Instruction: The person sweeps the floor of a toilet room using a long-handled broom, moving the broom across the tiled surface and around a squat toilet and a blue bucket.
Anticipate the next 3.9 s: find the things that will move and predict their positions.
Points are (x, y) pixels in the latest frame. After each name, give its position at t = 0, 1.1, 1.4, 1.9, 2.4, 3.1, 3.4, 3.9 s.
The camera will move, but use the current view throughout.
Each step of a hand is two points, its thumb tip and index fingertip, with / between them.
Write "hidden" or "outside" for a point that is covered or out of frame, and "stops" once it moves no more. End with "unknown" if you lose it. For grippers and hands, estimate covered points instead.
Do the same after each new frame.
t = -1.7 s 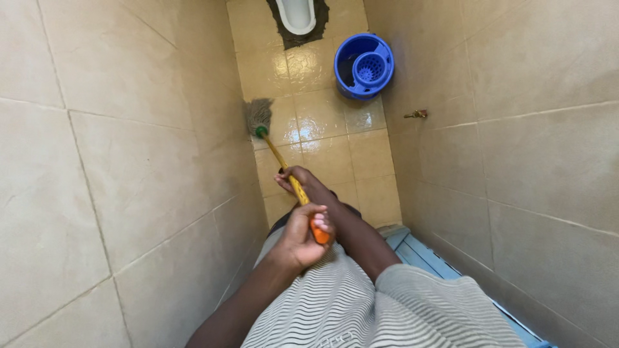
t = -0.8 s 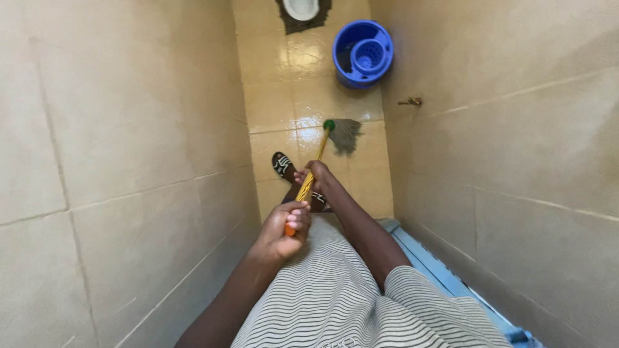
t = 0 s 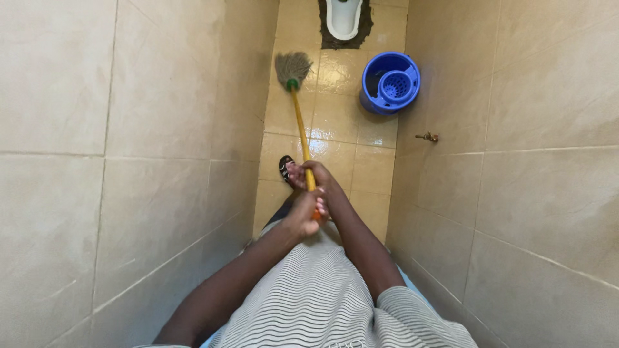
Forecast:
string mop with yellow handle: (303, 136) (360, 221) (338, 181) (280, 133) (310, 139) (307, 213) (317, 240) (332, 182)
left hand: (322, 192)/(320, 194) (350, 198)/(353, 198) (326, 177)/(329, 178) (302, 176)/(296, 181) (328, 192)/(319, 203) (349, 238)/(352, 250) (358, 228)/(366, 232) (388, 174)/(388, 186)
right hand: (302, 164)/(290, 165) (356, 214)/(352, 214) (327, 172)/(323, 176) (281, 147)/(279, 154) (319, 143)/(319, 147) (319, 206)/(320, 217) (333, 225)/(339, 234) (351, 171)/(355, 176)

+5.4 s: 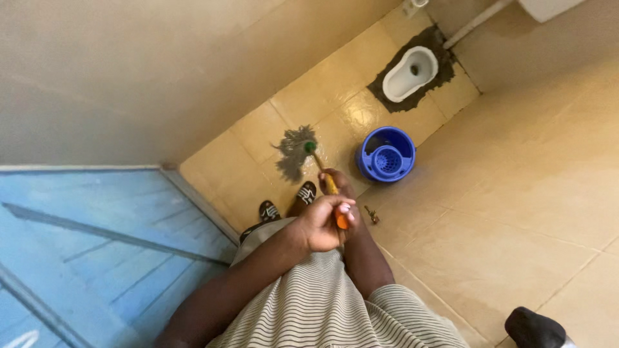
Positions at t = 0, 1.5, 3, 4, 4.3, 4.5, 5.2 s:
string mop with yellow handle: (322, 168) (336, 97) (352, 55) (352, 128) (354, 175) (335, 165) (308, 113)
left hand: (350, 200)/(341, 205) (318, 165)/(318, 162) (319, 89)/(316, 89) (348, 191)/(342, 188) (333, 186)/(330, 191) (315, 154)/(315, 162) (326, 160)/(315, 158)
right hand: (341, 196)/(329, 175) (314, 118)/(309, 121) (323, 105)/(312, 96) (344, 149)/(335, 150) (336, 175)/(334, 175) (315, 163)/(311, 163) (290, 132)/(287, 133)

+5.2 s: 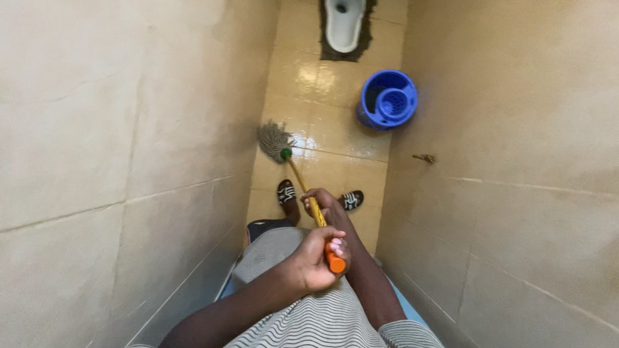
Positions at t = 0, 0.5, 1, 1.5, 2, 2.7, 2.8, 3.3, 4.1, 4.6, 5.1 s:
string mop with yellow handle: (301, 182) (375, 215) (333, 186) (326, 111) (348, 43) outside outside (365, 10) (338, 72) (302, 86) (346, 98)
left hand: (342, 233)/(331, 239) (375, 259)/(370, 259) (317, 208)/(318, 211) (309, 137)/(311, 138) (315, 89)/(312, 88) (338, 34)/(333, 41) (333, 29)/(334, 35) (351, 62)/(349, 72) (296, 110)/(301, 119) (312, 131)/(318, 138) (308, 133)/(312, 142)
right hand: (303, 193)/(301, 196) (363, 213)/(357, 214) (316, 178)/(313, 182) (309, 104)/(309, 109) (315, 70)/(308, 73) (336, 33)/(330, 38) (332, 28)/(328, 32) (358, 46)/(345, 48) (307, 94)/(301, 97) (289, 114)/(285, 113) (322, 122)/(316, 122)

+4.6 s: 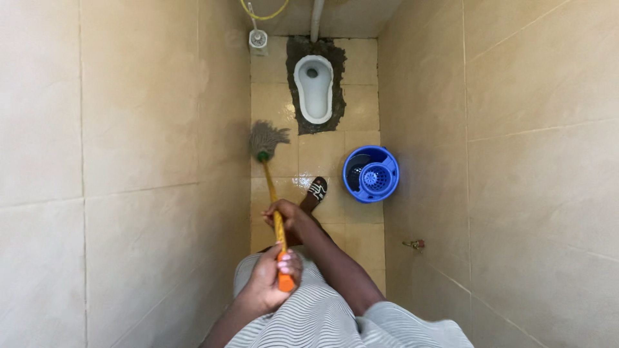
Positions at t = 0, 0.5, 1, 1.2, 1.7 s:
string mop with yellow handle: (272, 191) (316, 194) (269, 183) (262, 155) (258, 168)
left hand: (282, 243)/(288, 252) (280, 243)/(284, 254) (274, 236)/(275, 245) (271, 201)/(275, 205) (280, 215)/(288, 221)
right hand: (266, 211)/(263, 211) (300, 211)/(294, 212) (267, 200)/(267, 202) (273, 189)/(266, 201) (284, 198)/(269, 207)

